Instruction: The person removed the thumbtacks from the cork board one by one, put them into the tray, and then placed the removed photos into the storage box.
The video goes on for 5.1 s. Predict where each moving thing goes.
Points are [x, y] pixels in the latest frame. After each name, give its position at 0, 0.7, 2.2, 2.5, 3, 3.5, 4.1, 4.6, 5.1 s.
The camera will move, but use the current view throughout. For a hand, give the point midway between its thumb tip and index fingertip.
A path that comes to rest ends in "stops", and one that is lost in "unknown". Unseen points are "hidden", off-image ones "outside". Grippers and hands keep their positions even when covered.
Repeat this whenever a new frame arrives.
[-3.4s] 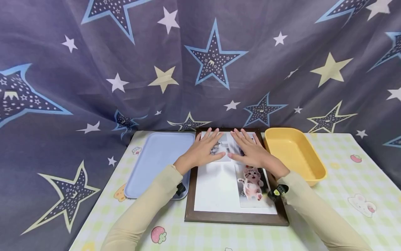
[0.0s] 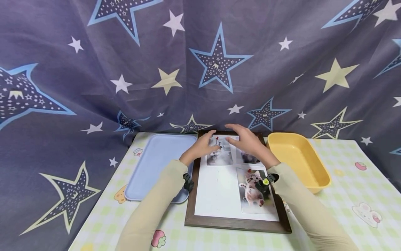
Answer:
right hand: [220, 132] [218, 142] [213, 152] unknown

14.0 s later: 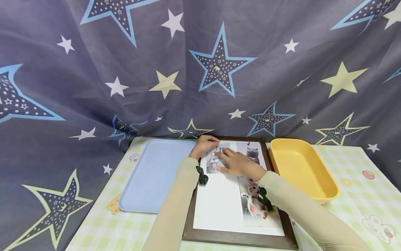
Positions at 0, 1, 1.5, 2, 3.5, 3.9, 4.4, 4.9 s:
left hand: [214, 141] [214, 142] [214, 141] [214, 143] [212, 139] [212, 137] [211, 135] [207, 132]

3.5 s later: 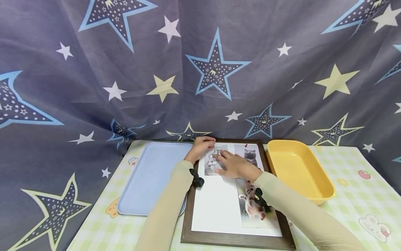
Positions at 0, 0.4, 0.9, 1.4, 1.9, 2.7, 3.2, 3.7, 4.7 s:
red thumbtack: [214, 142] hidden hidden hidden [199, 135] [183, 138] [177, 145] [172, 148] [169, 153]
left hand: [210, 141] [210, 139] [209, 138] [205, 135] [193, 135] [179, 138] [173, 144] [170, 147] [166, 153]

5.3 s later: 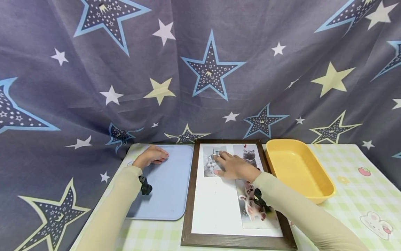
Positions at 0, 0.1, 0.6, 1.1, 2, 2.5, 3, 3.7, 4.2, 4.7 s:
left hand: [164, 156] [164, 156] [164, 156] [164, 155] [165, 156] [165, 155] [165, 155] [173, 145] [193, 150] [197, 150]

